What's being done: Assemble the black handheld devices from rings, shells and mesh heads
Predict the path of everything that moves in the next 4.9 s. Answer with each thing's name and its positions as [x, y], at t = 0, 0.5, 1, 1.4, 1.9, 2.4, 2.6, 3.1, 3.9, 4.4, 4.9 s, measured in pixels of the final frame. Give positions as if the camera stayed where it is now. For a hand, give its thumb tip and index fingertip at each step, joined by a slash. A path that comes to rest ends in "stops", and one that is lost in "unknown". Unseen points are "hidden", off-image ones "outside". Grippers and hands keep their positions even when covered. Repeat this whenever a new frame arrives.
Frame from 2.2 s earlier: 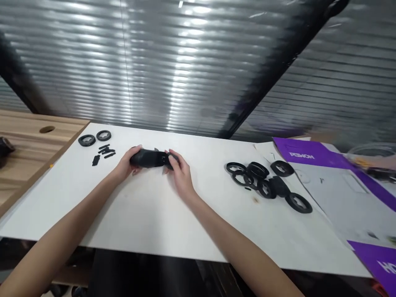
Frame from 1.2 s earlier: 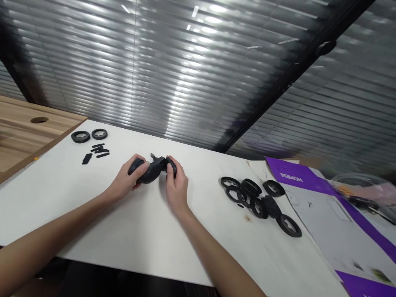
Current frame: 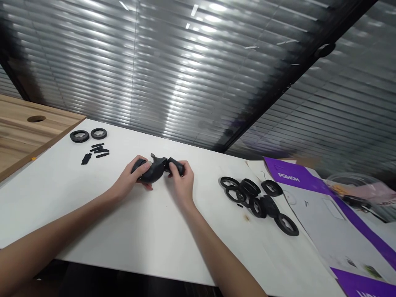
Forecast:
black angled handheld device body: [152, 172] [156, 177] [153, 182] [153, 187] [153, 192] [158, 193] [157, 195] [147, 200] [146, 195] [147, 196] [149, 195]
short curved black cover: [177, 167] [175, 168] [167, 173] [170, 183] [174, 186] [176, 184] [180, 183] [174, 175] [171, 178] [172, 178] [168, 173]
left hand: [152, 162]/[148, 168] [157, 177]/[150, 170] [157, 198]/[162, 157] [156, 207]/[162, 163] [156, 211]/[165, 170] [160, 208]/[168, 170] [160, 210]/[169, 173] [158, 190]/[164, 166] [157, 177]/[162, 174] [159, 180]/[162, 167] [159, 184]/[161, 163]
right hand: [168, 164]/[172, 169] [167, 167]/[171, 168] [164, 182]/[166, 175] [163, 186]/[167, 173] [167, 184]/[168, 172] [174, 180]/[167, 173] [178, 177]/[167, 176] [170, 166]/[169, 187] [165, 169]/[174, 188] [166, 171]/[168, 183] [166, 174]/[164, 176]

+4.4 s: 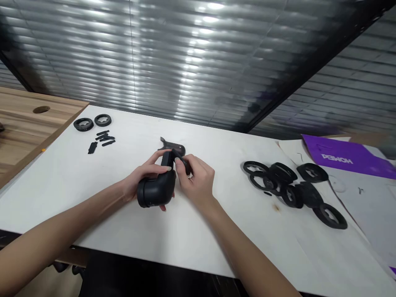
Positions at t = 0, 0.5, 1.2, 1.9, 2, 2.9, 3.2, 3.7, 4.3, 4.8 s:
black angled handheld device body: [158, 185] [160, 184] [164, 183] [146, 179] [144, 180] [143, 166] [146, 163] [152, 162] [156, 170] [157, 170]
short curved black cover: [185, 166] [180, 161] [185, 173] [200, 167] [195, 167] [193, 160] [188, 184] [180, 189] stops
small flat black plastic strip: hidden hidden hidden [174, 188] [186, 194] [201, 232] [201, 232] [199, 231] [204, 226] [199, 224]
left hand: [169, 168]/[174, 153] [170, 173]/[172, 149] [169, 197]/[175, 163] [152, 174]/[168, 150] [151, 169]/[168, 149] [142, 136]/[166, 156] [140, 136]/[163, 161] [145, 138]/[169, 154] [152, 142]/[177, 158] [152, 141]/[177, 157]
right hand: [177, 158]/[181, 171] [177, 161]/[176, 164] [165, 172]/[171, 162] [194, 150]/[175, 160] [191, 148]/[170, 160] [194, 139]/[183, 156] [180, 167]/[185, 170] [202, 235]/[197, 224] [208, 231]/[206, 229] [205, 228]/[199, 217]

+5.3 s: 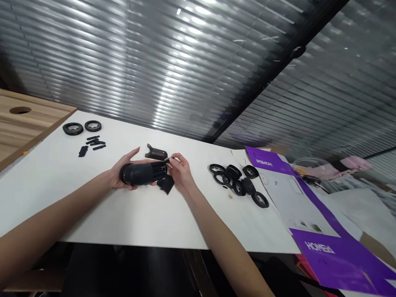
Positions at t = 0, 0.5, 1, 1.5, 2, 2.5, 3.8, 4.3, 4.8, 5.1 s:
black angled handheld device body: [142, 173] [142, 175] [143, 175] [142, 175] [140, 177] [141, 178] [139, 165] stops
short curved black cover: [166, 183] [166, 183] [166, 183] [166, 183] [166, 183] [166, 183] [168, 171] [168, 173] [172, 175] [172, 172]
small flat black plastic strip: [168, 159] [172, 163] [172, 163] [167, 165] [162, 164] [162, 165] hidden hidden hidden hidden
left hand: [143, 150]/[160, 164] [142, 149]/[160, 167] [143, 149]/[161, 165] [142, 150]/[161, 163] [141, 151]/[161, 168] [142, 151]/[162, 168] [130, 146]/[153, 160] [132, 146]/[153, 155] [135, 147]/[155, 156] [135, 147]/[156, 157]
right hand: [170, 157]/[173, 159] [166, 163]/[170, 164] [170, 162]/[172, 165] [167, 165]/[170, 166] [163, 166]/[166, 168] [165, 165]/[164, 163] [164, 180]/[165, 171] [162, 180]/[163, 169] [170, 167]/[172, 156] [173, 161]/[171, 157]

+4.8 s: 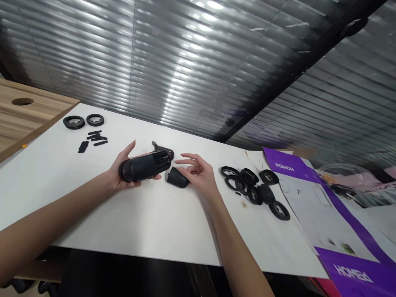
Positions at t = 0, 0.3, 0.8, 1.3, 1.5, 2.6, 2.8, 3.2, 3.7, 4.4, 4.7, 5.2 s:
black angled handheld device body: [144, 167] [143, 167] [145, 167] [143, 165] [143, 166] [148, 179] [149, 179] [149, 177] [151, 179] [151, 187] stops
short curved black cover: [178, 177] [178, 174] [166, 194] [165, 188] [169, 178] [169, 168] [171, 170] [176, 173] [177, 173] [171, 179] stops
left hand: [138, 144]/[160, 155] [138, 144]/[161, 156] [138, 144]/[159, 156] [135, 143]/[156, 156] [135, 143]/[157, 155] [148, 150]/[168, 173] [148, 151]/[169, 174] [144, 149]/[169, 165] [148, 153]/[169, 166] [150, 157]/[172, 173] [149, 158]/[169, 176] [149, 157]/[167, 175]
right hand: [176, 168]/[178, 156] [179, 162]/[177, 157] [167, 193]/[165, 173] [166, 186]/[165, 179] [170, 177]/[168, 165] [174, 161]/[178, 153] [172, 160]/[174, 154] [176, 157]/[161, 163] [180, 159]/[165, 160] [174, 169]/[160, 168] [163, 188]/[153, 170] [158, 196]/[155, 170]

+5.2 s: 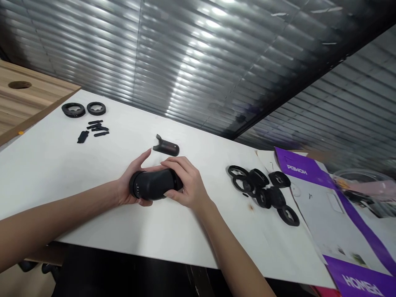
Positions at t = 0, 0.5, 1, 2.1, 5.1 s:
black angled handheld device body: [153, 184] [156, 183] [156, 182] [164, 164] [174, 173]
left hand: [152, 151]/[171, 172] [152, 145]/[172, 160] [154, 144]/[168, 156] [170, 175]/[178, 158] [170, 190]/[179, 183]
right hand: [161, 194]/[158, 166] [141, 208]/[160, 154] [141, 200]/[170, 145] [173, 161]/[180, 140] [147, 197]/[145, 192]

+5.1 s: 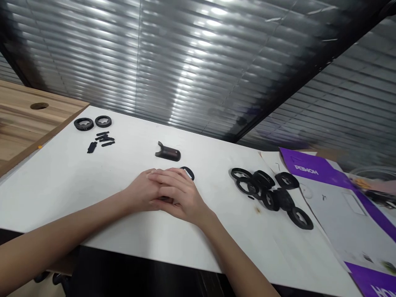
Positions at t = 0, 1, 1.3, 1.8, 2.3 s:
black angled handheld device body: [176, 177] [154, 157] [156, 166] [160, 172] [163, 179]
long forked black shell: [168, 153] [188, 150] [174, 164] [171, 173] [168, 178]
left hand: [174, 195]/[182, 188] [155, 150]/[150, 130] [162, 170]/[160, 139] [160, 167]/[166, 158] [162, 165]/[168, 161]
right hand: [151, 201]/[148, 196] [186, 154]/[187, 147] [174, 166]/[172, 154] [163, 176]/[163, 166] [154, 190]/[159, 175]

